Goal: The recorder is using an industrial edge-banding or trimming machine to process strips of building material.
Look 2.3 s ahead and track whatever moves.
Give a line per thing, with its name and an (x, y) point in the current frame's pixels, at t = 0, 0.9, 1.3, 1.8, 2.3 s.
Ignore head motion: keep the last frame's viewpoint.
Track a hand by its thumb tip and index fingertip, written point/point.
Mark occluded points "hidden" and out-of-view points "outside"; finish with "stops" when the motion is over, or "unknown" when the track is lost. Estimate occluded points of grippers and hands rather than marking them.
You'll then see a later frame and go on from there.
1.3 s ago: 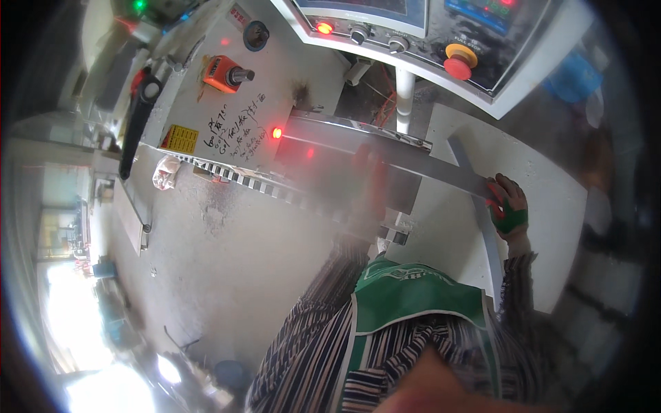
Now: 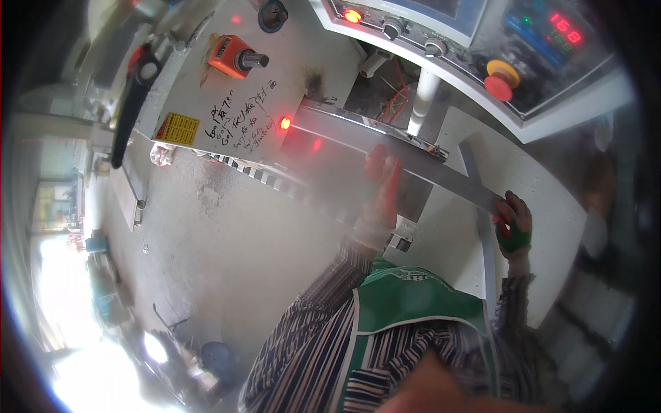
long gray board strip: (399, 154) (396, 153) (359, 143) (342, 126) (334, 125)
left hand: (389, 169)/(379, 151) (378, 161)/(369, 148) (331, 131)/(328, 127) (394, 150)/(384, 138) (354, 163)/(357, 145)
right hand: (500, 219)/(501, 202) (492, 215)/(492, 199) (458, 194)/(455, 183) (426, 174)/(422, 160) (415, 160)/(408, 148)

